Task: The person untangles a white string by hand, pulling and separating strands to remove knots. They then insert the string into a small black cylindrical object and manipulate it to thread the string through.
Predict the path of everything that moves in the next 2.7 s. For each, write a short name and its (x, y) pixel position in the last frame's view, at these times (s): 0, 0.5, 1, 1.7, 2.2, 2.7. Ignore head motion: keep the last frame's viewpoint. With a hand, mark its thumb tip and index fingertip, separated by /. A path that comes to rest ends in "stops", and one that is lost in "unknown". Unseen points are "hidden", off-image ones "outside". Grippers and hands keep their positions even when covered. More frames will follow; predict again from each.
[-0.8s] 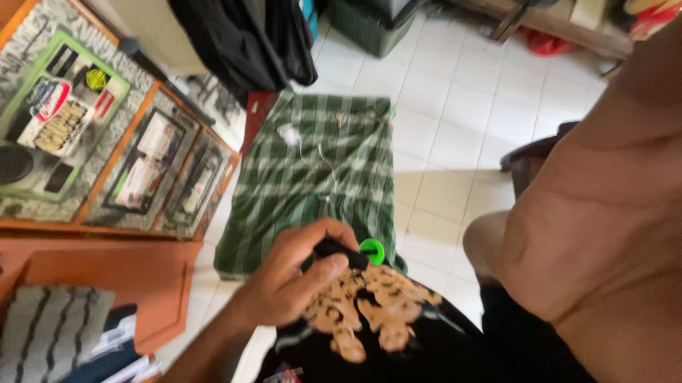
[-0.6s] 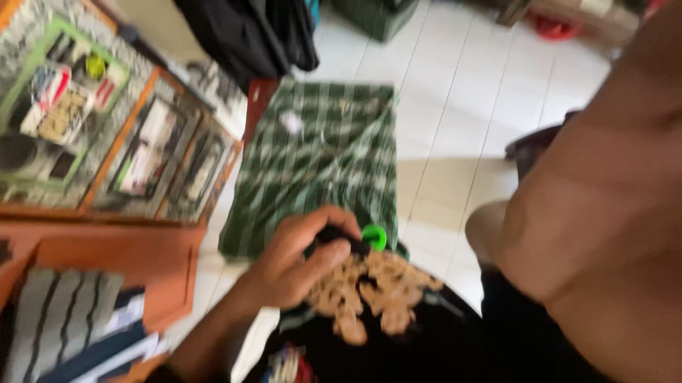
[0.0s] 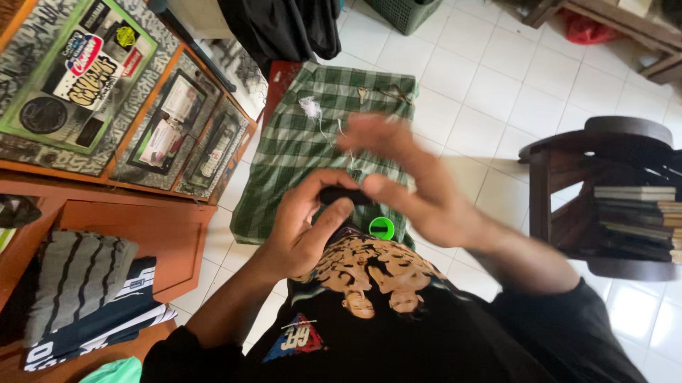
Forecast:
black cylindrical thread spool: (346, 196) (338, 167) (351, 179) (365, 194) (375, 202) (384, 232)
left hand: (347, 205)/(355, 188) (343, 175)/(344, 157) (356, 188)/(358, 171) (371, 205)/(370, 194) (377, 216)/(377, 195) (389, 250)/(382, 220)
right hand: (368, 187)/(353, 146) (380, 200)/(371, 208) (370, 207)/(363, 215) (405, 183)/(397, 188) (414, 197)/(412, 204) (419, 234)/(418, 240)

